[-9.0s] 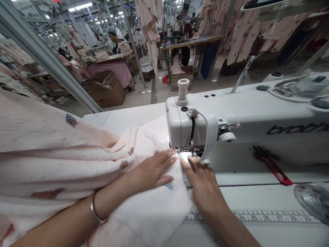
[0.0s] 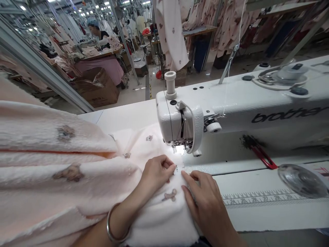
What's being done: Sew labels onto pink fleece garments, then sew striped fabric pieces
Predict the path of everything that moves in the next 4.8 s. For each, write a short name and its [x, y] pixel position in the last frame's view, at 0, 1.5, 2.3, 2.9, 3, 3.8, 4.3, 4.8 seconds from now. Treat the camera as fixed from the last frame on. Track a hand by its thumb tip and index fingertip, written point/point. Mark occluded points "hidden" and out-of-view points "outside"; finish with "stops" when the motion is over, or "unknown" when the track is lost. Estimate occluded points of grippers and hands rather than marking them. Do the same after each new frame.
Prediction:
small white printed label: [178, 169] [181, 173] [194, 183] [192, 181] [191, 182] [196, 186] [195, 183] [192, 179]
red thread snips: [262, 155] [262, 155] [262, 155] [257, 143] [258, 144] [224, 193] [224, 199] [236, 176]
left hand: [176, 165]/[174, 170] [177, 167]/[175, 169] [193, 182]/[185, 186] [194, 183]/[184, 183] [194, 183]/[183, 184] [199, 187]/[188, 191] [196, 183]/[189, 186] [196, 185]/[187, 176]
right hand: [187, 186]/[183, 172] [189, 186]/[183, 178] [211, 176]/[207, 188] [255, 150]/[249, 151] [258, 152]/[248, 152] [205, 187]/[209, 199] [223, 197]/[219, 208] [230, 174]/[226, 162]

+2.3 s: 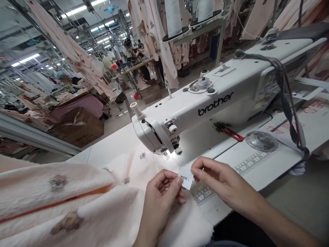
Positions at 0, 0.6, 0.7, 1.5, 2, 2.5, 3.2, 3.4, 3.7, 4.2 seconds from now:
small white printed label: [186, 178] [183, 177] [184, 178] [188, 180] [187, 178] [185, 175] [187, 180] [186, 178] [186, 177] [176, 172]
red thread snips: [231, 133] [225, 127] [225, 127] [209, 176] [213, 181] [218, 159] [228, 139] stops
left hand: [183, 177]/[182, 184] [184, 177]/[180, 182] [184, 178]/[179, 183] [189, 179]/[185, 188] [187, 177]/[185, 183] [187, 179]/[181, 176] [187, 178]/[186, 181] [173, 170]/[183, 175] [185, 175]/[182, 179] [171, 167]/[171, 172]
right hand: [194, 167]/[197, 178] [227, 133]/[224, 135] [228, 134]/[223, 137] [194, 177]/[202, 186] [209, 179]/[214, 191] [212, 159]/[208, 151] [190, 174]/[195, 181] [189, 171]/[194, 178] [189, 171]/[194, 180] [194, 184]/[191, 183]

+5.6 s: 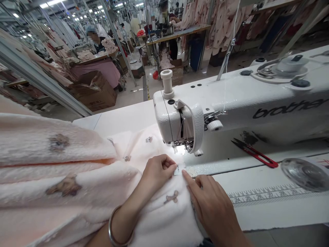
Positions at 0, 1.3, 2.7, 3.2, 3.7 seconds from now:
pink fleece garment: [87, 178] [70, 187] [72, 173] [73, 173] [64, 176]
small white printed label: [179, 169] [181, 171] [174, 154] [173, 153] [173, 151]
left hand: [176, 166]/[175, 169] [174, 196]/[183, 177] [168, 177]/[174, 160] [167, 175]/[174, 159] [167, 167]/[173, 152]
right hand: [194, 187]/[184, 171] [196, 187]/[188, 172] [189, 168]/[177, 157] [191, 169]/[178, 158] [191, 168]/[179, 156]

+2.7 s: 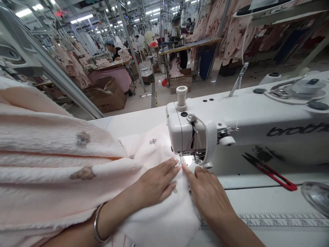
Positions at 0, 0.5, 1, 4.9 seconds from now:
left hand: [173, 186]/[181, 169] [173, 183]/[181, 168] [173, 175]/[180, 160] unknown

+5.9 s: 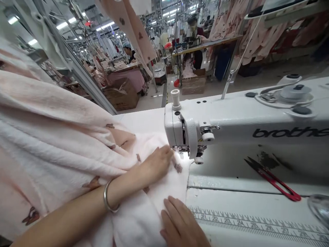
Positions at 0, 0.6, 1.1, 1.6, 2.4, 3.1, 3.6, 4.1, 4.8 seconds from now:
pink fleece garment: [87, 161] [70, 155] [68, 176] [68, 176] [68, 176] [105, 164] [113, 162] [113, 162] [109, 162]
small white printed label: hidden hidden hidden [185, 204] [178, 206] [182, 170] [182, 171] [182, 170] [182, 173]
left hand: [171, 157]/[173, 158] [166, 143]/[168, 136] [50, 65]/[52, 61] [173, 213]/[184, 209] [179, 204]/[173, 204] [180, 166]/[177, 169] [179, 167]/[179, 171] [180, 168]/[179, 170] [173, 194]/[183, 178]

